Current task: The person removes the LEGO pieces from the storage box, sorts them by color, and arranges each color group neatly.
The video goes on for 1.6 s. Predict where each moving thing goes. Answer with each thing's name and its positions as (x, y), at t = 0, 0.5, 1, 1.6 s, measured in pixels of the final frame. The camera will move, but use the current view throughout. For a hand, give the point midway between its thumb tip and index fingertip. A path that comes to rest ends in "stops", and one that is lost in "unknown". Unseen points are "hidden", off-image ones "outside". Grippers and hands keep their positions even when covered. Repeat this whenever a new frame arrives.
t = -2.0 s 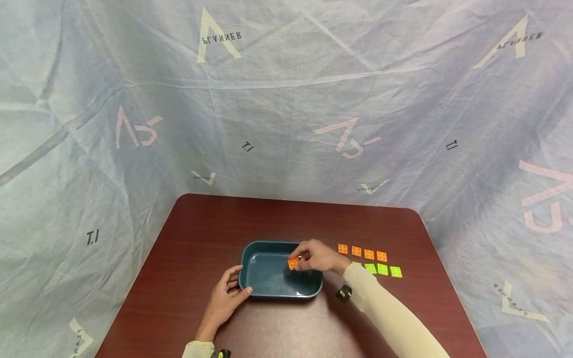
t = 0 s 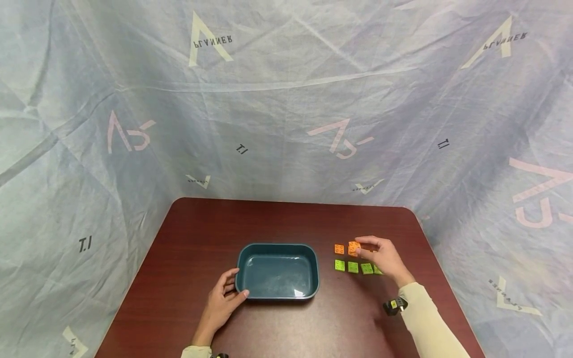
orange square LEGO piece: (355, 247) (373, 246) (383, 247) (392, 256)
right hand: (357, 247) (376, 245) (387, 246) (396, 254)

